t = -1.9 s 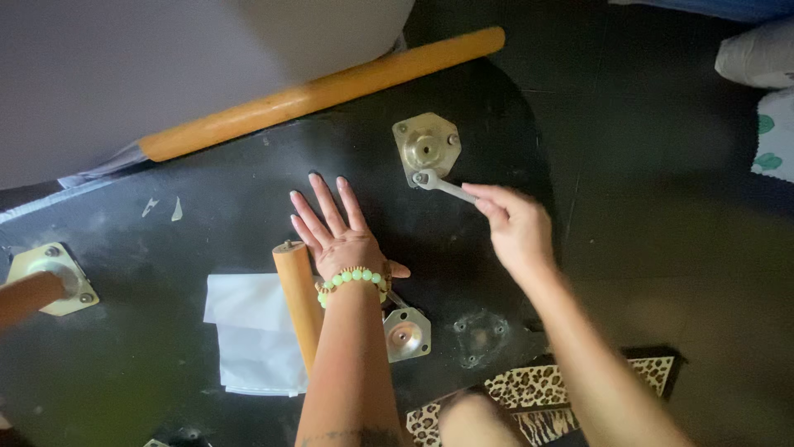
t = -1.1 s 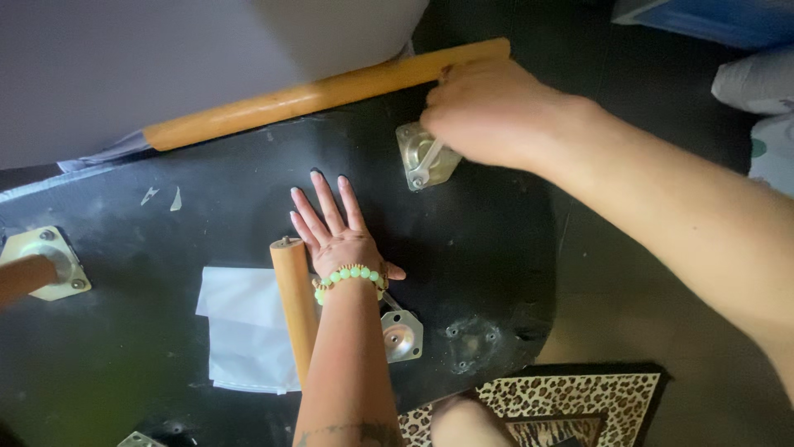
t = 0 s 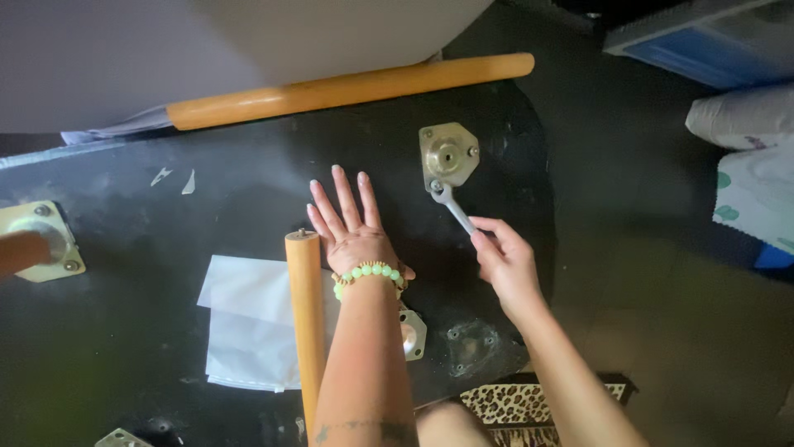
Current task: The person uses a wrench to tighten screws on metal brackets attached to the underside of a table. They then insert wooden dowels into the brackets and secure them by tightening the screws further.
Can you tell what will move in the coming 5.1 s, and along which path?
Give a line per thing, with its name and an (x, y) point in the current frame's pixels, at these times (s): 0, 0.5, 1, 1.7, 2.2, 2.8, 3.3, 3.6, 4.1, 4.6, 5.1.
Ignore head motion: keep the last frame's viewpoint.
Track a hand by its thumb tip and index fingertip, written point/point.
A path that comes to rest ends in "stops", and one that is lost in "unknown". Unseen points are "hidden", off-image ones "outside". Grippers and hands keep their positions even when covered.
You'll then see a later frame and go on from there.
large silver combination wrench: (462, 216) (466, 206) (465, 174) (462, 226) (460, 219) (457, 218) (460, 221) (458, 218) (457, 213) (470, 190) (491, 152)
right hand: (475, 238)/(468, 227) (482, 219)/(477, 208) (505, 160)/(476, 160) (471, 249)/(470, 221) (467, 235)/(465, 208) (466, 241)/(465, 215) (467, 238)/(467, 212) (466, 236)/(464, 211) (468, 232)/(466, 213) (497, 194)/(486, 190) (520, 153)/(508, 151)

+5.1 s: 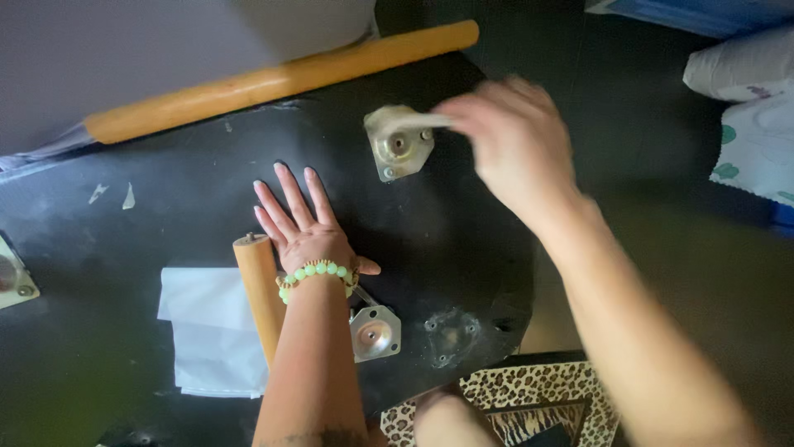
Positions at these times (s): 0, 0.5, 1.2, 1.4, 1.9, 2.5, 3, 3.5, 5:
large silver combination wrench: (428, 120) (449, 176) (464, 151) (467, 110) (422, 130) (418, 112) (389, 80) (423, 224) (399, 236)
small dark steel wrench: (367, 298) (367, 298) (367, 298) (367, 298) (367, 298) (367, 298) (367, 298) (367, 298) (420, 203)
left hand: (381, 275)/(303, 173) (378, 273)/(301, 172) (381, 277)/(303, 174) (381, 277)/(301, 176) (378, 275)/(302, 171) (378, 271)/(303, 167) (380, 268)/(304, 168) (379, 265)/(301, 161) (242, 296)/(175, 283)
right hand: (460, 116)/(447, 116) (459, 203)/(456, 172) (480, 152)/(475, 143) (487, 115)/(479, 106) (437, 132)/(424, 124) (434, 101)/(417, 95) (402, 52)/(401, 62) (432, 251)/(432, 227) (408, 197)/(412, 189)

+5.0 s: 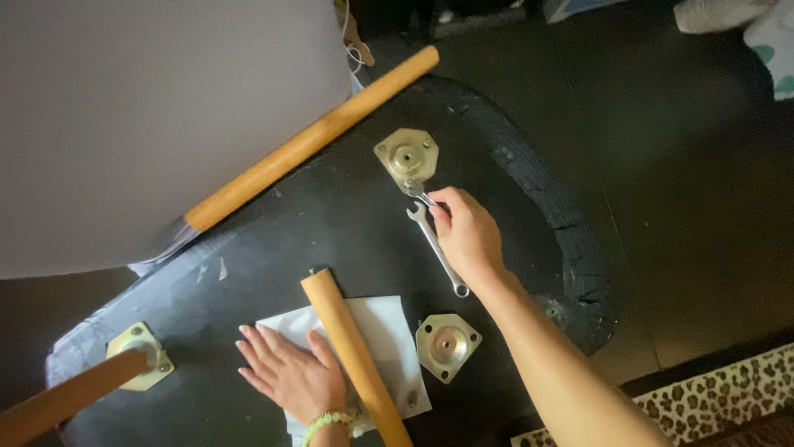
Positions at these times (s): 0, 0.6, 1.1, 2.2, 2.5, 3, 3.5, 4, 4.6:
small dark steel wrench: (427, 200) (421, 194) (424, 181) (415, 192) (412, 185) (413, 188) (413, 214) (442, 162) (435, 154)
small hex-head screw: (409, 185) (410, 184) (414, 184) (413, 182) (411, 180) (409, 183) (410, 208) (405, 217) (405, 217)
right hand: (434, 210)/(435, 202) (429, 200)/(428, 191) (426, 182)/(433, 174) (427, 198)/(428, 188) (429, 189)/(426, 181) (427, 193)/(425, 184) (430, 217)/(428, 209) (453, 174)/(452, 157) (446, 163)/(445, 150)

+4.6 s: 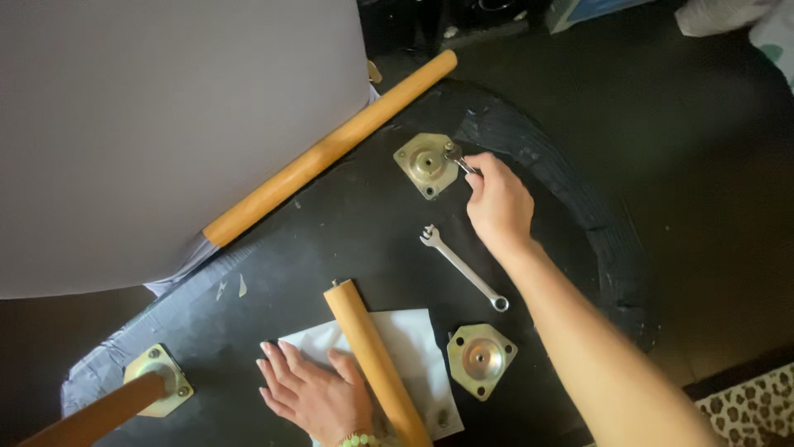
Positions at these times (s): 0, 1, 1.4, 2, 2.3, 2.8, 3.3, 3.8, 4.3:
small dark steel wrench: (465, 165) (470, 140) (468, 128) (458, 93) (472, 160) (537, 354) (521, 420) (513, 414) (503, 400)
left hand: (331, 354)/(279, 345) (328, 355)/(276, 346) (331, 356)/(283, 346) (332, 357)/(285, 347) (329, 352)/(277, 345) (338, 338)/(275, 335) outside outside outside
right hand: (470, 176)/(469, 163) (480, 138)/(469, 138) (474, 124)/(463, 119) (484, 102)/(468, 88) (476, 170)/(475, 154) (538, 374)/(543, 350) outside/(525, 421) outside/(520, 422) (489, 439)/(509, 411)

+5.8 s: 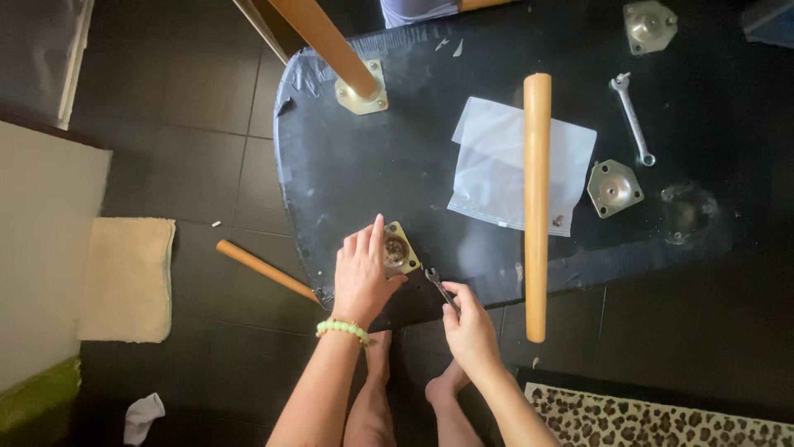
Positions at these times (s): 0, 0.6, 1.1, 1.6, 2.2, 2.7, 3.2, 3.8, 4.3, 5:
small dark steel wrench: (444, 291) (439, 292) (512, 283) (568, 248) (553, 245) (605, 247) (620, 240) (665, 206) (663, 208) (582, 214)
wooden table leg with threaded stud: (536, 205) (536, 205) (536, 205) (564, 199) (541, 197) (587, 191) (587, 182) (578, 176) stops
translucent white plastic bag: (520, 166) (520, 166) (520, 166) (536, 160) (532, 164) (546, 166) (539, 161) (549, 153) stops
silver-gold metal leg bracket: (614, 187) (614, 187) (614, 187) (614, 187) (614, 187) (614, 187) (614, 187) (614, 187) (621, 185) (545, 187)
yellow-gold metal leg bracket: (395, 250) (406, 237) stops
left hand: (402, 281)/(376, 216) (386, 216)/(317, 150) (379, 113)/(315, 80) (516, 195)/(525, 146) (519, 213)/(512, 165) (554, 213)/(536, 162) (557, 211)/(531, 167) (546, 225)/(515, 171) (552, 221)/(521, 168) (526, 215)/(520, 170)
right hand: (445, 307)/(448, 286) (439, 308)/(447, 288) (497, 289)/(514, 277) (541, 266)/(566, 263) (533, 265)/(556, 260) (581, 260)/(604, 254) (595, 255)/(618, 249) (638, 202)/(636, 223) (634, 205)/(640, 219) (558, 208)/(555, 213)

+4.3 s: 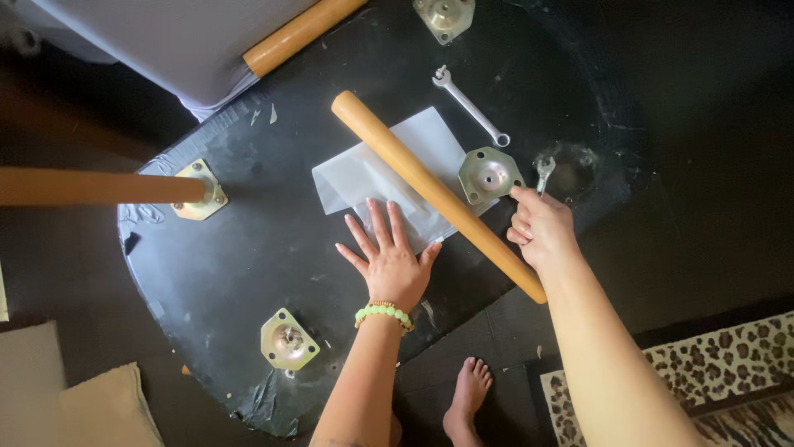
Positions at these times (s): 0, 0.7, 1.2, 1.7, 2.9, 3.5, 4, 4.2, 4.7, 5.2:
small dark steel wrench: (542, 180) (463, 226) (516, 162) (500, 152) (496, 190) (515, 177) (490, 160) (506, 157) (475, 160) (444, 162)
wooden table leg with threaded stud: (438, 195) (438, 195) (438, 195) (438, 195) (438, 195) (438, 195) (438, 195) (438, 195) (418, 168) (440, 191)
translucent white plastic bag: (392, 181) (392, 181) (392, 181) (392, 181) (392, 181) (392, 181) (402, 176) (410, 173) (394, 173) (402, 184)
silver-gold metal leg bracket: (490, 176) (414, 218) (407, 215) stops
left hand: (439, 245)/(387, 205) (409, 252)/(381, 214) (396, 204)/(378, 166) (398, 201)/(374, 166) (404, 239)/(363, 209) (404, 235)/(361, 208) (400, 227)/(360, 196) (392, 231)/(361, 193) (392, 232)/(361, 198) (394, 236)/(361, 200)
right hand: (514, 189)/(525, 201) (435, 234)/(438, 236) (498, 183)/(515, 179) (486, 169)/(497, 162) (490, 194)/(498, 191) (503, 189)/(507, 180) (480, 177)/(489, 180) (490, 176)/(499, 178) (441, 186)/(433, 153) (458, 168)/(453, 163)

